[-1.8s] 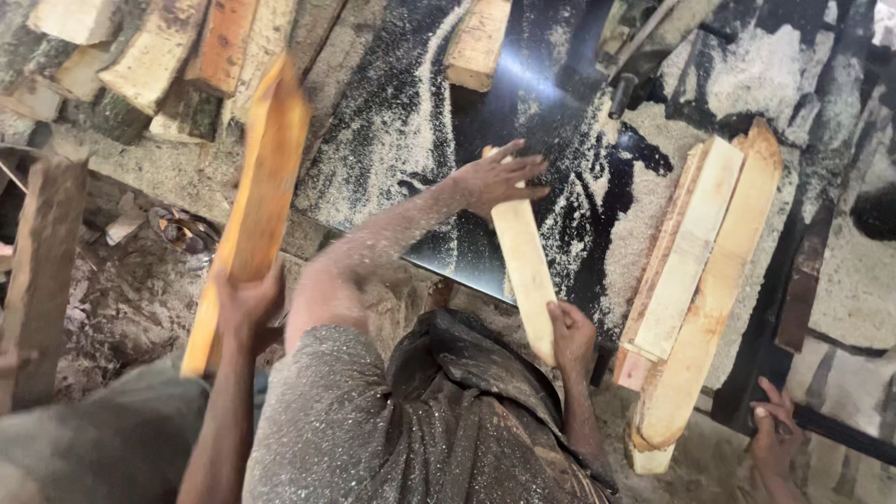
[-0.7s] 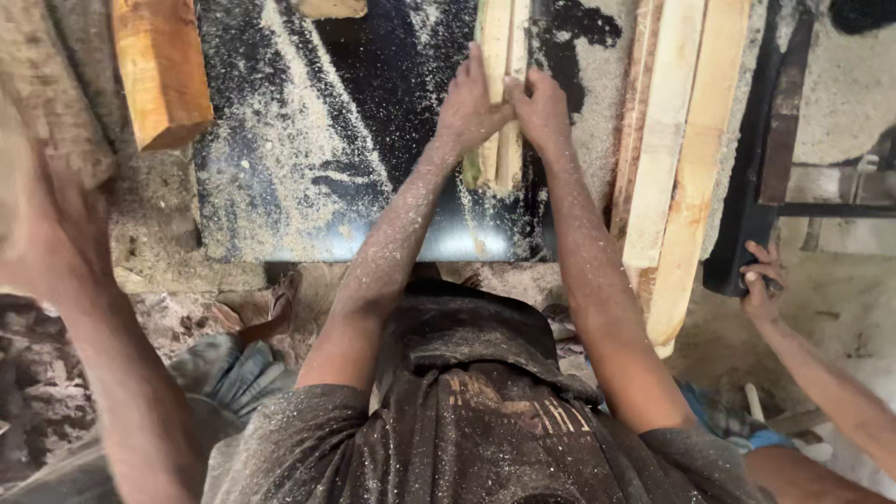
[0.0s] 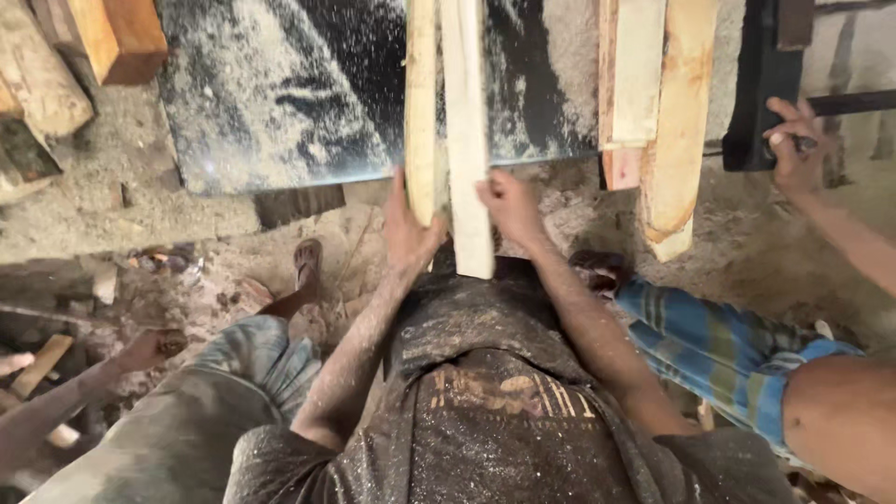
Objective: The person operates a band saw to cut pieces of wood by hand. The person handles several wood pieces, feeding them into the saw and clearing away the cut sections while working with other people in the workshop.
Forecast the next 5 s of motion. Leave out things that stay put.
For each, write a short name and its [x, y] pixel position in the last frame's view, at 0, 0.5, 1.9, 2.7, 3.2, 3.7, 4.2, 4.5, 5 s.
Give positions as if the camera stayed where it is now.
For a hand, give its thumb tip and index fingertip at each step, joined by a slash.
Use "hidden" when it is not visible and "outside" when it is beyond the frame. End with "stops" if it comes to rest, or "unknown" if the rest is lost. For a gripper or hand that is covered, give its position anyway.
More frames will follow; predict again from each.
pale wood piece with greenish bark edge: [423, 105] [322, 34] [249, 98] hidden hidden hidden outside outside [538, 34]
long whitish plank: [466, 133] [534, 155] outside stops
curved wood piece with green bark: hidden hidden [374, 60] [554, 75] outside stops
flat cream plank: hidden hidden [398, 61] [602, 76] [660, 30] outside stops
left hand: [439, 211]/[402, 162] [347, 97]/[322, 52] [422, 107]/[355, 93] [582, 226]/[561, 155] [458, 54]/[415, 30] [484, 56]/[468, 32] [477, 50]/[466, 31] [477, 37]/[468, 20] [519, 106]/[503, 99]
right hand: [480, 180]/[486, 170] [532, 213]/[555, 183] [414, 98]/[413, 95] [617, 166]/[632, 134] [640, 136]/[689, 94] [598, 34]/[610, 18] outside outside [517, 135]/[543, 122]

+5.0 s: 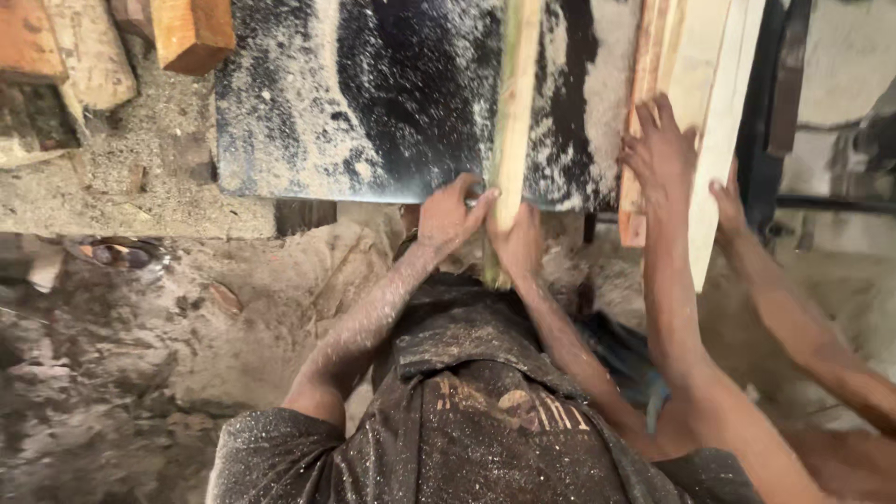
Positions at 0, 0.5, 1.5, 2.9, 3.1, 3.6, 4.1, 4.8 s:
pale wood piece with greenish bark edge: [514, 133] [487, 185] [781, 75] hidden hidden hidden hidden hidden
left hand: [491, 194]/[476, 181] [487, 273]/[492, 243] [407, 161]/[387, 131] [426, 136]/[422, 132] [422, 140]/[417, 135] [424, 142]/[420, 137] [424, 126]/[422, 122] [508, 13]/outside
right hand: [488, 215]/[514, 204] [502, 249]/[520, 220] [698, 205]/[751, 180] [531, 157]/[534, 152] [537, 149]/[540, 146] [541, 145]/[543, 141] outside [500, 20]/[545, 0]

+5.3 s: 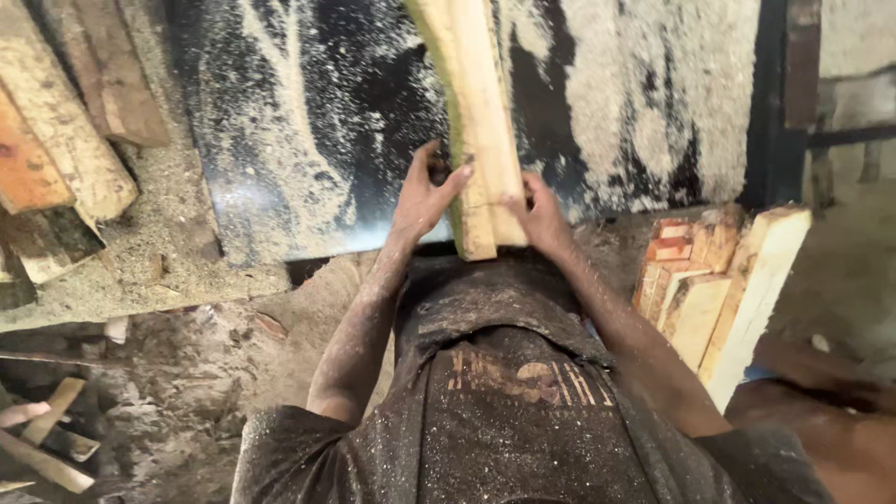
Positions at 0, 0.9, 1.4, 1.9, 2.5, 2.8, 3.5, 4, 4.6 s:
curved wood piece with green bark: [469, 126] [613, 111] [721, 342] hidden hidden hidden hidden hidden hidden
pale yellow plank with a knot: [501, 126] outside stops
tapered orange wood piece: outside outside outside outside outside outside outside [419, 61] [406, 73]
pink plank with orange edge: hidden hidden hidden hidden hidden hidden hidden [445, 49] outside
left hand: [479, 181]/[444, 148] [567, 163]/[563, 157] [669, 274]/[685, 225] [631, 224]/[646, 183] [440, 99]/[417, 80] outside outside [441, 158]/[387, 98] [425, 153]/[401, 121]
right hand: [501, 196]/[517, 171] [593, 176]/[588, 156] [665, 340]/[668, 331] outside [521, 59]/[531, 37] outside outside [486, 141]/[488, 118] [537, 169]/[586, 129]

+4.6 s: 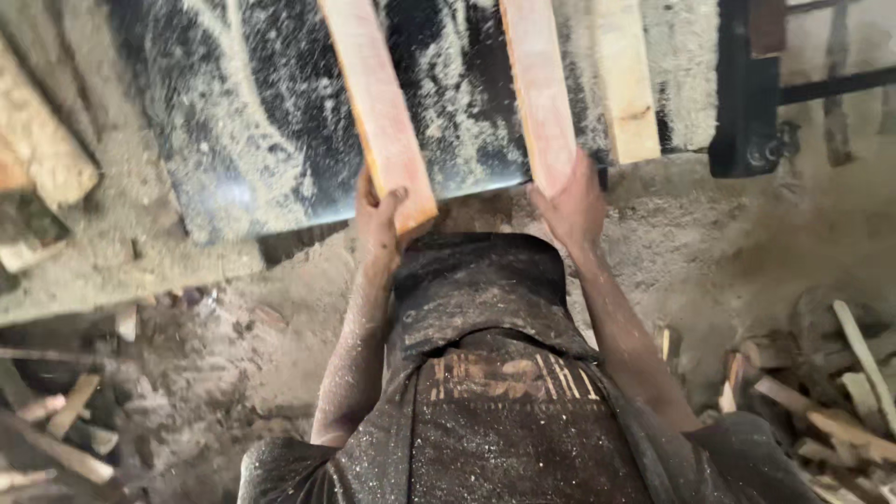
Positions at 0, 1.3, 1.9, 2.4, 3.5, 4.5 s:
tapered orange wood piece: [378, 119] outside stops
pink plank with orange edge: [540, 95] [621, 30] stops
slab with purple-brown patches: hidden outside [439, 1] [451, 80] outside [625, 29]
thin pale slab with brown bark: hidden outside [502, 31] [413, 103] hidden hidden
left hand: [408, 195]/[381, 159] [403, 120]/[392, 100] [452, 148]/[442, 136] [460, 215]/[479, 205] [437, 52]/[435, 49] [540, 144]/[546, 137]
right hand: [529, 194]/[578, 147] outside [484, 104]/[517, 99] [513, 160]/[538, 135] [676, 94]/[732, 60] [645, 125]/[698, 86]

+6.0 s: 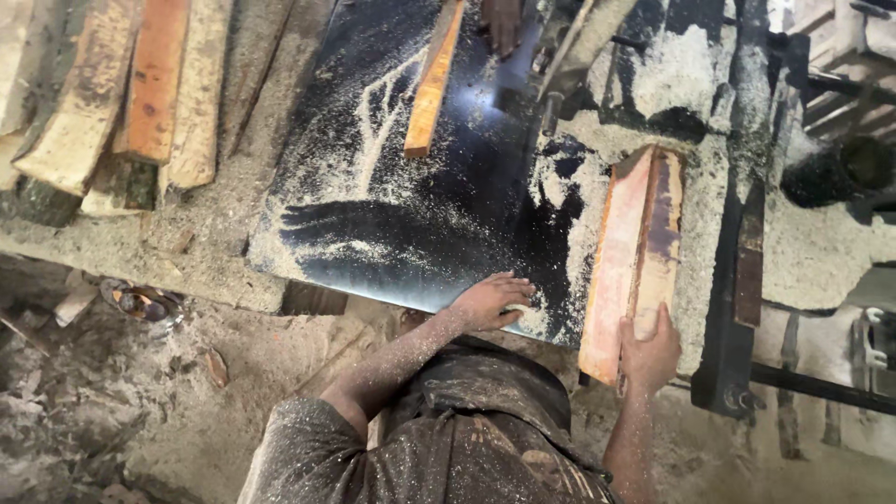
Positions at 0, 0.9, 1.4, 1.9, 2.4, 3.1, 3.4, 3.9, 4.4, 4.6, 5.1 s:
tapered orange wood piece: [434, 78] [434, 78] [434, 78] [434, 78] [434, 78] [434, 78] [434, 78] [562, 106] [571, 113] [569, 113] [548, 146]
left hand: [520, 317]/[528, 306] [450, 242]/[454, 237] [449, 242]/[453, 237] [457, 238]/[462, 233] [459, 250]/[463, 244] [465, 242]/[466, 234] [466, 236]/[467, 231] [467, 240]/[467, 234] [470, 240]/[471, 234] [468, 240]/[469, 234] [462, 234]/[464, 229]
right hand: [622, 323]/[666, 305] [619, 310]/[663, 290] [616, 305]/[658, 288] [622, 307]/[661, 294] [551, 272]/[551, 266] [535, 224]/[544, 240] [559, 136]/[552, 161] [545, 105]/[556, 127] [554, 136]/[572, 153] [551, 121]/[586, 125] [527, 178]/[546, 195]

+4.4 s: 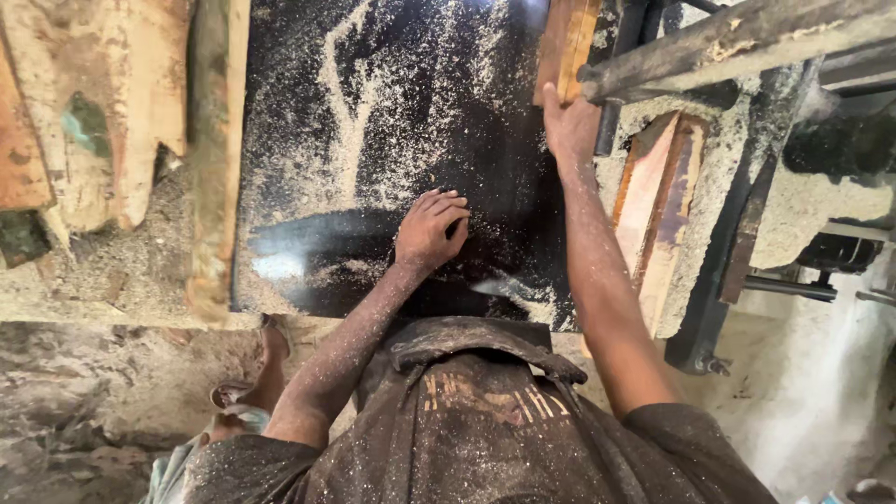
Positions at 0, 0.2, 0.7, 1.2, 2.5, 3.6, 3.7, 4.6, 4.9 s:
tapered orange wood piece: [566, 50] [564, 51] [545, 106] [494, 200] [492, 255] [617, 271] stops
thin pinkish-orange slat: hidden hidden hidden [509, 185] [612, 205] hidden hidden hidden hidden
small olive bark offcut: hidden hidden hidden hidden hidden [493, 55] [496, 117] hidden hidden
left hand: [464, 221]/[465, 214] [461, 221]/[462, 214] [454, 215]/[456, 208] [497, 255]/[460, 210] [507, 300]/[494, 283] [468, 114]/[452, 75] [466, 161]/[461, 125] [202, 104]/[172, 67] [238, 148]/[227, 130]
right hand: [550, 87]/[569, 102] [547, 68]/[585, 68] [522, 142]/[543, 158] [464, 289]/[487, 264] [573, 279]/[595, 264] [530, 262]/[532, 259] [527, 263]/[529, 259] [541, 247]/[540, 249] [533, 231]/[540, 232]

